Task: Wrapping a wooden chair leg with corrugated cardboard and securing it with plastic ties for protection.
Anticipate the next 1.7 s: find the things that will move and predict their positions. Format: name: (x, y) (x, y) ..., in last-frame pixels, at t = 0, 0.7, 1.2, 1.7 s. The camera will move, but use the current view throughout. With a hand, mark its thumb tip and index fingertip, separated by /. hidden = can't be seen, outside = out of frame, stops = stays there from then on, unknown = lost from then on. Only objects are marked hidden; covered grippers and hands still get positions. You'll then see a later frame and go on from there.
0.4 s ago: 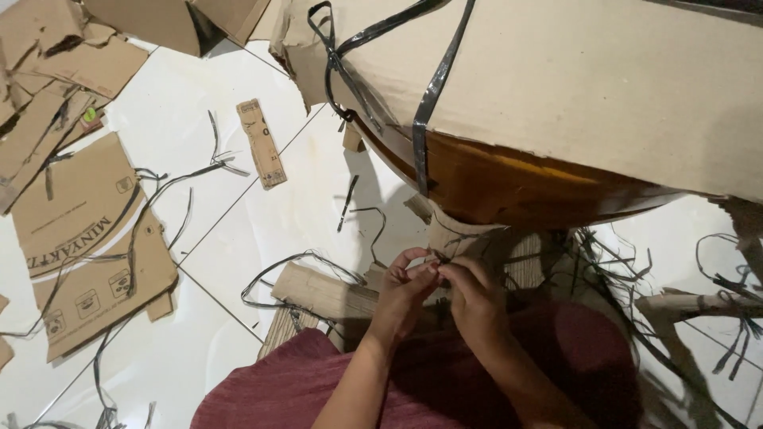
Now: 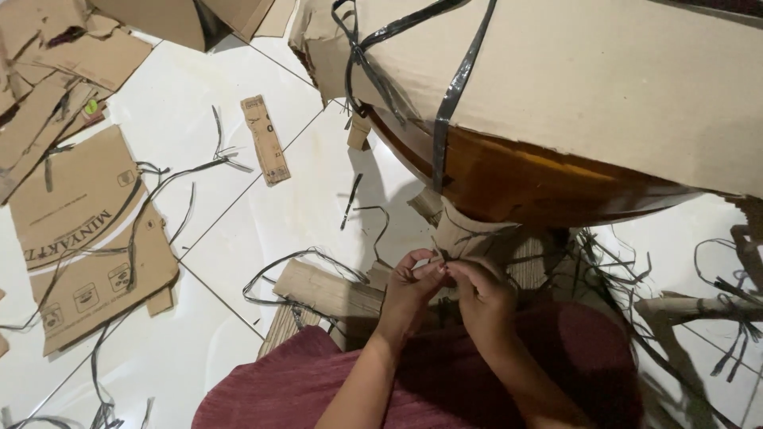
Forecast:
black plastic tie: hidden (443, 313) (445, 322) (444, 336)
left hand: (443, 269)/(434, 258) (431, 256)/(408, 265) (441, 369)/(442, 352) (441, 402)/(432, 399)
right hand: (457, 268)/(451, 264) (484, 258)/(479, 261) (461, 345)/(459, 329) (441, 392)/(438, 384)

